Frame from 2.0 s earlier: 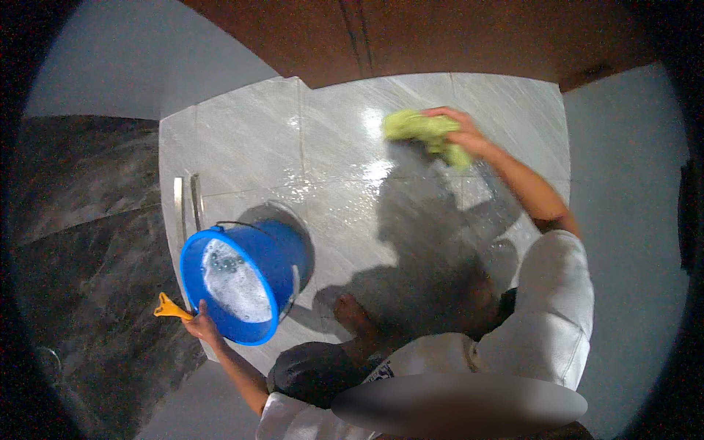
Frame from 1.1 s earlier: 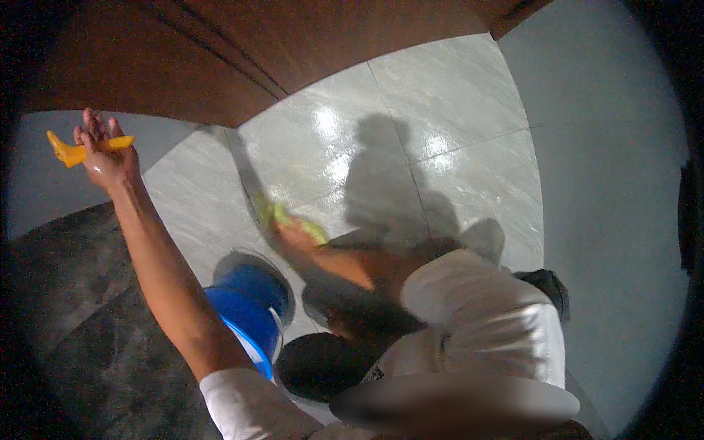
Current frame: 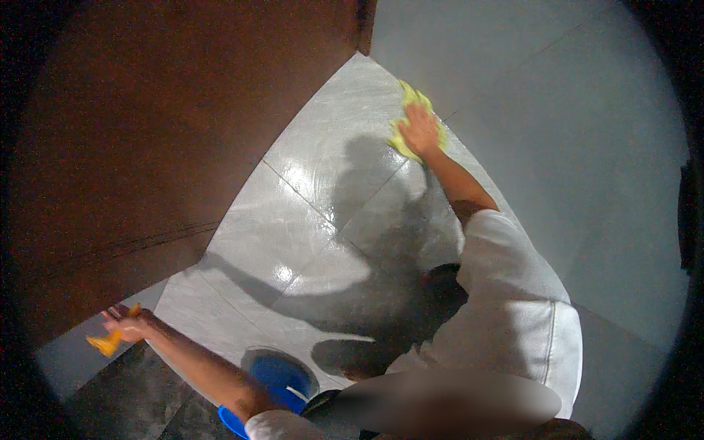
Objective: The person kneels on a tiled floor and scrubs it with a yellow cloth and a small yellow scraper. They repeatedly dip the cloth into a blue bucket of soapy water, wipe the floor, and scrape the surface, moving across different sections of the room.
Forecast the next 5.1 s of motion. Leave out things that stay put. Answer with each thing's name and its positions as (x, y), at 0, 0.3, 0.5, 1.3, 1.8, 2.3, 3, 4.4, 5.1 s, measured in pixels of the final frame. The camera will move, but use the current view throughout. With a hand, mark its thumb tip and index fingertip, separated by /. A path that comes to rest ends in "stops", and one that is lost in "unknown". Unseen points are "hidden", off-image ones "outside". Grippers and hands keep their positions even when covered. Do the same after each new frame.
yellow cloth: (416, 123) (447, 190) (424, 206) (426, 205) (423, 208) (358, 159) (388, 226) (406, 119) (427, 168)
small yellow scraper: (113, 337) (254, 248) (385, 190) (447, 139) (446, 140) (471, 175) (466, 160) (290, 225) (279, 225)
left hand: (105, 319)/(105, 310) (272, 241)/(263, 239) (398, 204)/(387, 197) (442, 222)/(436, 195) (438, 224)/(435, 198) (378, 141)/(357, 126) (415, 245)/(420, 235) (291, 215)/(291, 209) (278, 211)/(279, 213)
right hand: (400, 126)/(408, 107) (430, 194)/(441, 176) (417, 203)/(414, 187) (448, 150)/(448, 138) (447, 148)/(446, 138) (477, 182)/(475, 172) (470, 167)/(470, 154) (397, 130)/(398, 114) (416, 182)/(414, 165)

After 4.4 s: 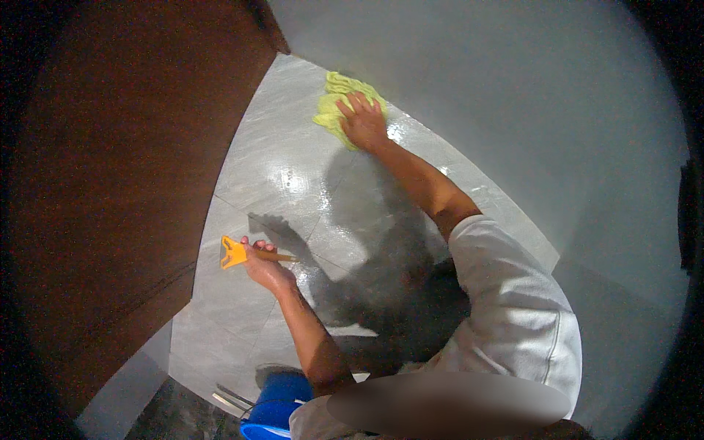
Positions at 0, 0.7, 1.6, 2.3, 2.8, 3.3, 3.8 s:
yellow cloth: (347, 107) (385, 152) (487, 163) (491, 161) (379, 179) (370, 210) (504, 242)
small yellow scraper: (248, 254) (243, 254) (255, 243) (259, 243) (303, 208) (500, 246) (534, 285)
left hand: (244, 245)/(246, 237) (237, 242)/(241, 241) (250, 231)/(251, 227) (258, 233)/(258, 227) (301, 211)/(312, 201) (381, 203)/(356, 183) (514, 250)/(521, 228)
right hand: (342, 121)/(339, 103) (378, 170)/(371, 152) (476, 164)/(489, 152) (488, 163)/(494, 151) (381, 180)/(392, 168) (505, 248)/(506, 242) (542, 284)/(540, 278)

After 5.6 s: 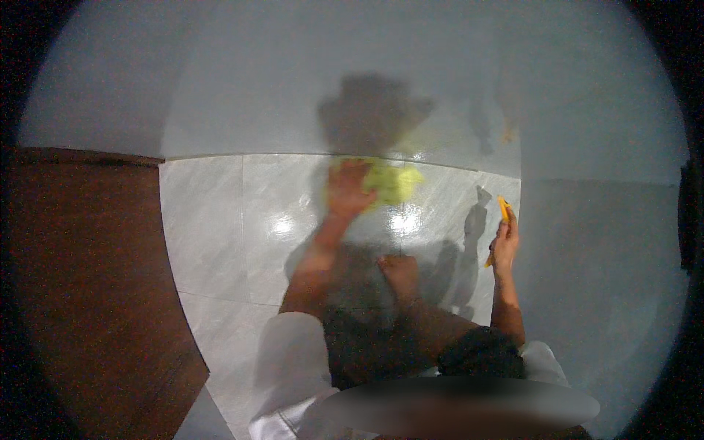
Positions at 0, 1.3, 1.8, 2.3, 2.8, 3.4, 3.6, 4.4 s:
yellow cloth: (376, 185) (268, 234) (270, 233) (283, 205) (306, 288) (300, 302) stops
small yellow scraper: (503, 222) (404, 195) (395, 216) (449, 216) (414, 219) (404, 235) (407, 235) (400, 230)
left hand: (374, 189)/(368, 164) (277, 244)/(254, 229) (278, 241)/(255, 228) (298, 200)/(270, 184) (312, 301)/(315, 281) (307, 313)/(306, 291) stops
right hand: (503, 222)/(508, 209) (402, 197)/(401, 185) (396, 222)/(383, 204) (448, 220)/(453, 205) (398, 226)/(400, 221) (394, 251)/(396, 243) (397, 246)/(400, 239) (388, 238)/(389, 234)

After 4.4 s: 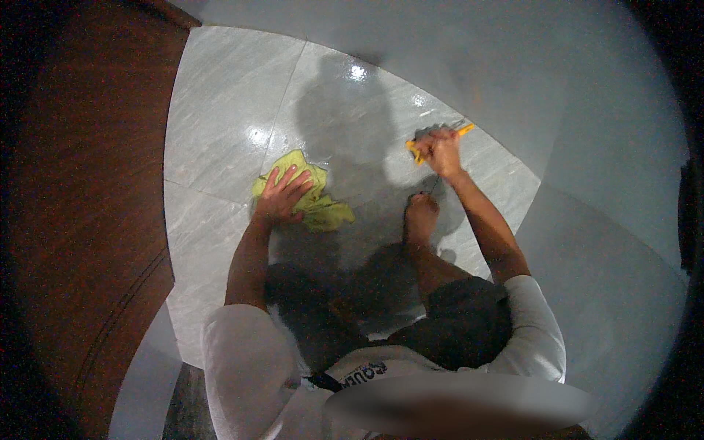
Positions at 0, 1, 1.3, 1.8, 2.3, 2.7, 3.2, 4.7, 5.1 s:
yellow cloth: (300, 191) (301, 193) (301, 193) (301, 193) (316, 189) (290, 188) (455, 168) (447, 215) (380, 252)
small yellow scraper: (433, 144) (427, 157) (426, 152) (426, 152) (350, 158) (206, 210) (234, 202) (190, 206) (185, 155)
left hand: (300, 212)/(309, 182) (298, 212)/(310, 183) (299, 215)/(311, 184) (298, 215)/(309, 186) (325, 171)/(325, 158) (193, 191)/(203, 182) (224, 188)/(233, 175) (193, 200)/(196, 206) (192, 153)/(196, 157)
right hand: (419, 147)/(420, 144) (422, 164)/(420, 145) (422, 161)/(420, 144) (422, 165)/(420, 143) (343, 168)/(361, 152) (288, 236)/(267, 211) (459, 174)/(466, 163) (445, 199)/(461, 198) (379, 193)/(395, 198)

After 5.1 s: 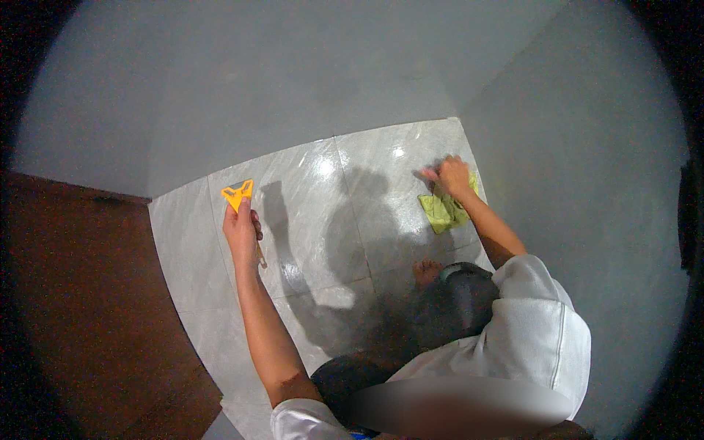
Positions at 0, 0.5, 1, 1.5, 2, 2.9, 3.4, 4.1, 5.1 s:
small yellow scraper: (242, 207) (249, 212) (257, 217) (265, 219) (286, 213) (368, 95) (356, 101) (379, 103) (345, 89)
right hand: (425, 173)/(441, 173) (410, 100)/(414, 117) (399, 107)/(411, 123) (380, 126)/(396, 136) (388, 195)/(384, 178) (376, 97)/(374, 93) (371, 102)/(369, 98) (386, 106)/(384, 101) (352, 88)/(351, 82)

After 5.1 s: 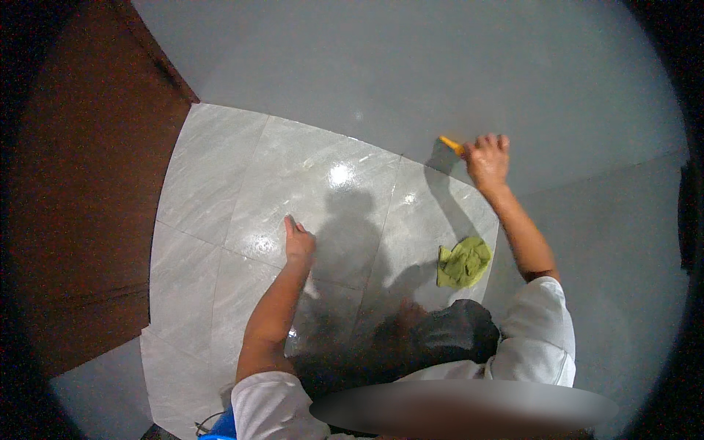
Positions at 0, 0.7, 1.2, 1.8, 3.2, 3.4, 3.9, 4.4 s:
small yellow scraper: (461, 150) (462, 81) (390, 101) (401, 145) (302, 135) (355, 149) (301, 139) (298, 132)
left hand: (305, 244)/(300, 230) (322, 248)/(317, 241) (325, 258)/(324, 248) (330, 245)/(321, 237) (305, 183)/(330, 179) (334, 134)/(365, 139) (288, 119)/(310, 126) (282, 113)/(300, 120)
right hand: (467, 153)/(468, 147) (471, 95)/(476, 87) (396, 112)/(395, 104) (398, 149)/(402, 142) (310, 147)/(324, 133) (377, 192)/(387, 164) (474, 403)/(454, 413) (466, 393)/(476, 382)

